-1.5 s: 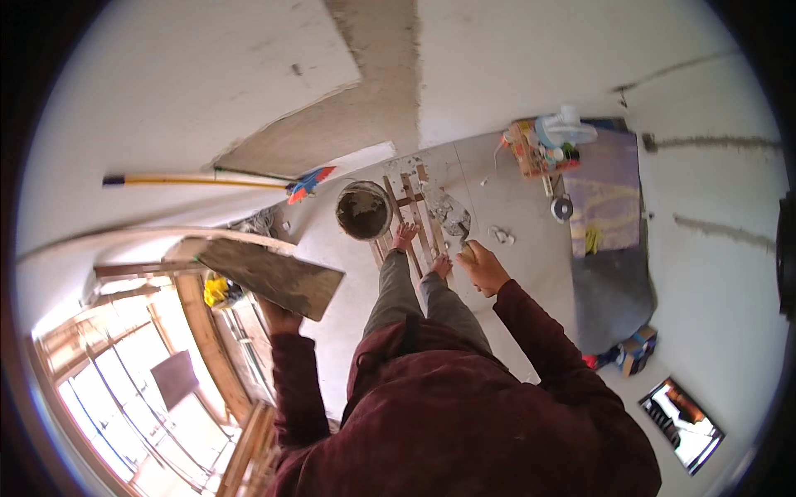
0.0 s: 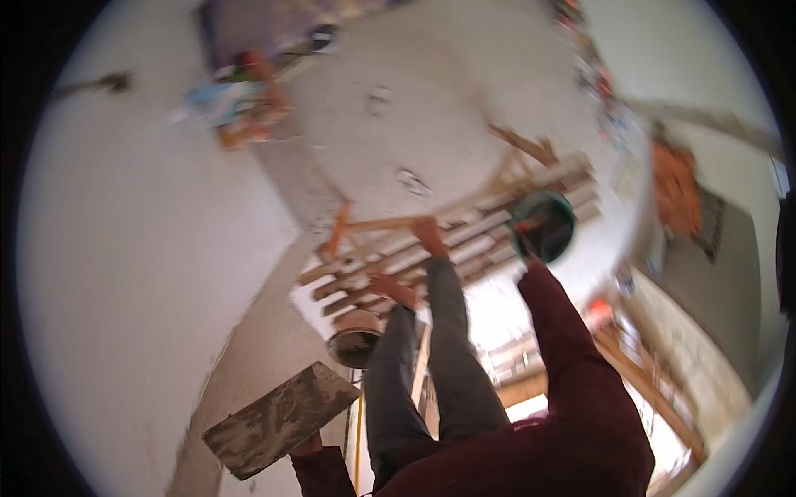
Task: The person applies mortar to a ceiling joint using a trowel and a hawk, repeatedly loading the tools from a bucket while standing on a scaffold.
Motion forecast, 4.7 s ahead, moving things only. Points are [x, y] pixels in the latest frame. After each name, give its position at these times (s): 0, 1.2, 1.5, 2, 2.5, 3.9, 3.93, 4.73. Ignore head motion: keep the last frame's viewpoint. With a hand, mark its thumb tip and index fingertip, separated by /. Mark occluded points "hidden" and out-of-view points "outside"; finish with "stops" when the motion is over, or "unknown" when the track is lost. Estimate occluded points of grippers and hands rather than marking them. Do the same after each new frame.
pointed trowel with wooden handle: [527, 246] outside hidden hidden hidden hidden hidden hidden
right hand: [519, 266]/[523, 261] outside unknown

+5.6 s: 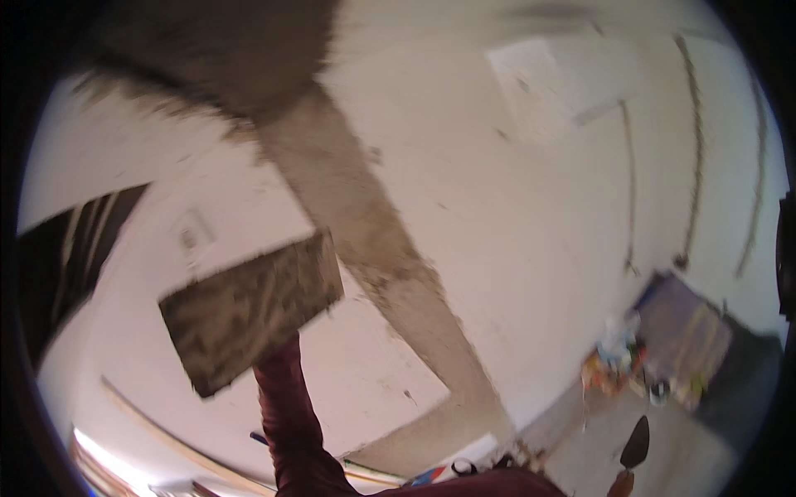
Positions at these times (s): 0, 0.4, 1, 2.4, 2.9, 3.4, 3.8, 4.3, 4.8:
rectangular steel plastering float (hawk): [251, 311] [483, 369] [475, 454] [473, 442] [474, 450] [468, 480] outside outside outside
pointed trowel with wooden handle: [636, 445] outside outside outside outside outside hidden hidden hidden
paintbrush with orange-tipped handle: hidden outside outside hidden outside outside outside [483, 496] outside
left hand: [264, 291]/[269, 285] [475, 361]/[474, 364] [475, 447]/[469, 445] [475, 437]/[469, 434] [473, 446]/[468, 444] [464, 480]/[458, 479] [477, 495]/outside outside outside
right hand: [625, 467]/[631, 464] outside outside outside outside outside outside [515, 493]/[512, 495] outside

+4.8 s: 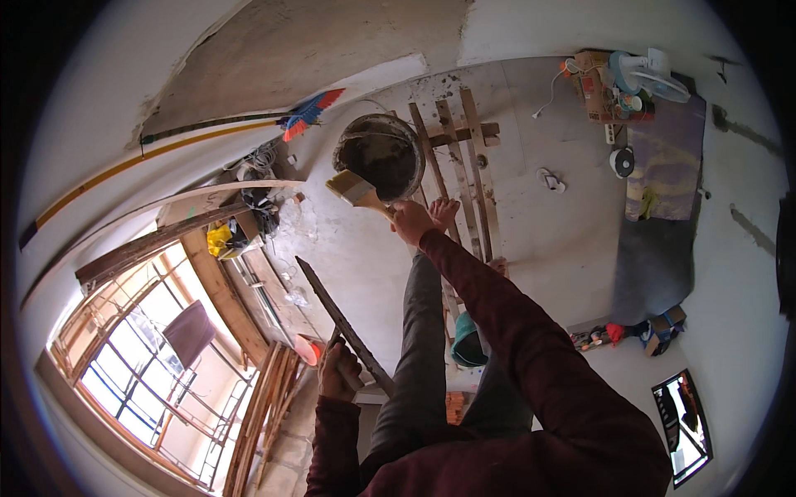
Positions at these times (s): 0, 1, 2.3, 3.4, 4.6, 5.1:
rectangular steel plastering float (hawk): [346, 329] [359, 324] [439, 314] [403, 312] [407, 261] [413, 257]
pointed trowel with wooden handle: hidden hidden hidden [415, 228] [403, 191] [402, 189]
paintbrush with orange-tipped handle: [357, 191] [420, 196] [488, 331] hidden hidden hidden
left hand: [338, 344]/[343, 342] [346, 332]/[360, 330] [442, 292]/[443, 287] [390, 319]/[402, 300] [410, 282]/[415, 265] [415, 281]/[420, 266]
right hand: [391, 218]/[390, 216] [461, 229]/[458, 227] [476, 322]/[471, 324] [450, 257]/[451, 244] [428, 201]/[433, 194] [434, 190]/[434, 179]

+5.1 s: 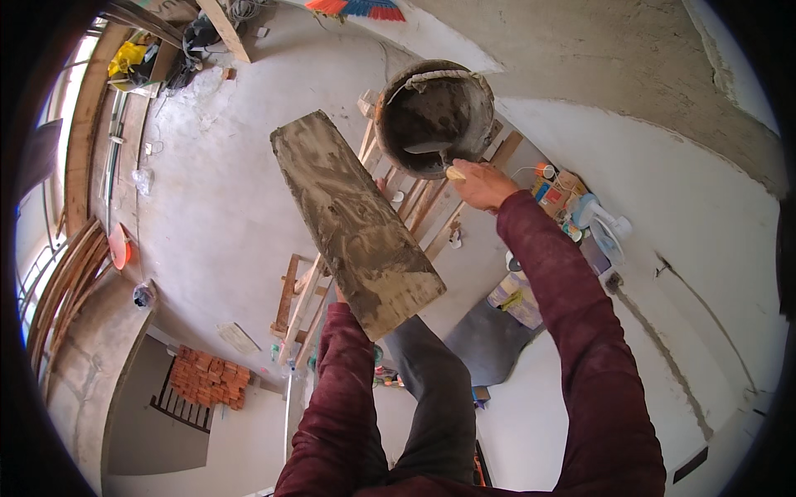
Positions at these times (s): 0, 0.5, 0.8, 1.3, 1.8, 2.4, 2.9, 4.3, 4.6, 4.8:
rectangular steel plastering float (hawk): [356, 225] [349, 215] [337, 207] [328, 211] [292, 232] hidden hidden hidden hidden hidden
pointed trowel with wooden handle: [429, 149] [446, 153] [434, 148] [424, 151] [414, 164] [641, 328] hidden hidden hidden hidden
left hand: [343, 255]/[354, 240] [330, 250]/[348, 229] [322, 229]/[347, 208] [312, 234]/[342, 205] [283, 232]/[307, 210] unknown
right hand: [459, 179]/[461, 168] [501, 161]/[499, 153] [481, 150]/[479, 145] [475, 162]/[475, 155] [454, 194]/[455, 181] [642, 368]/[654, 355] unknown

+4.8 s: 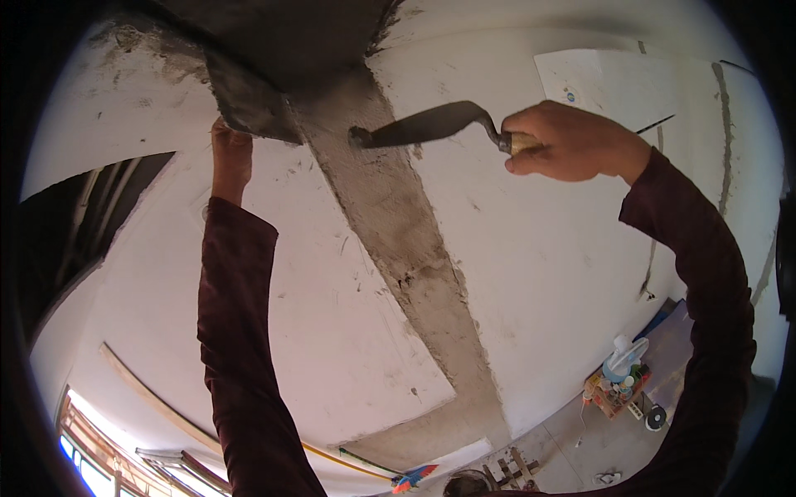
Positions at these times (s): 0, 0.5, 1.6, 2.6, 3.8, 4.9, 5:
rectangular steel plastering float (hawk): [252, 99] [264, 102] stops
pointed trowel with wooden handle: [423, 125] [361, 73] [335, 65] [321, 43] [307, 58] [339, 59] [339, 59]
left hand: [247, 116]/[254, 106] [256, 108]/[267, 99] [264, 103]/[270, 93] [259, 110]/[267, 96] [264, 110]/[274, 97] stops
right hand: [518, 164]/[532, 150] [467, 91]/[482, 75] [414, 70]/[432, 54] [444, 70]/[490, 70] [406, 102]/[432, 104] [426, 85]/[430, 68] [426, 83]/[431, 67]

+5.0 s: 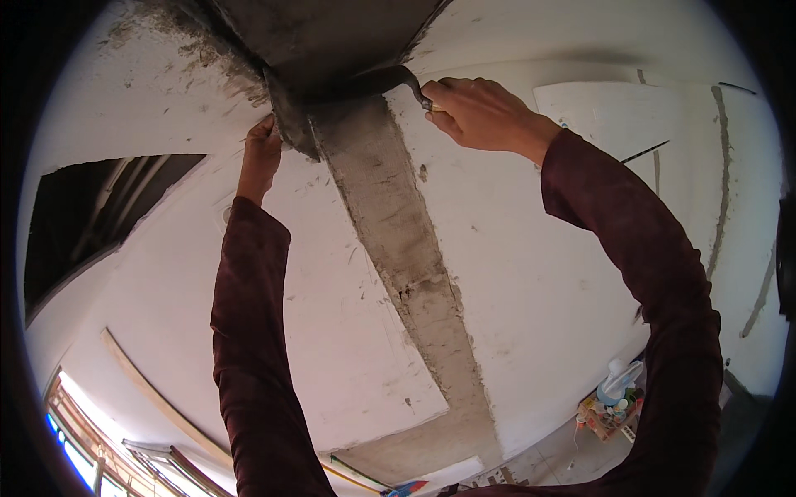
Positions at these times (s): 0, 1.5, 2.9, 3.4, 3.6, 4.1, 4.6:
pointed trowel with wooden handle: [363, 84] [334, 108] [352, 135] [355, 119] [348, 113] [352, 87] [397, 108]
right hand: [438, 113]/[443, 98] [385, 137]/[381, 135] [390, 163]/[394, 160] [396, 143]/[399, 140] [404, 136]/[414, 134] [433, 126]/[455, 122] [469, 166]/[484, 168]

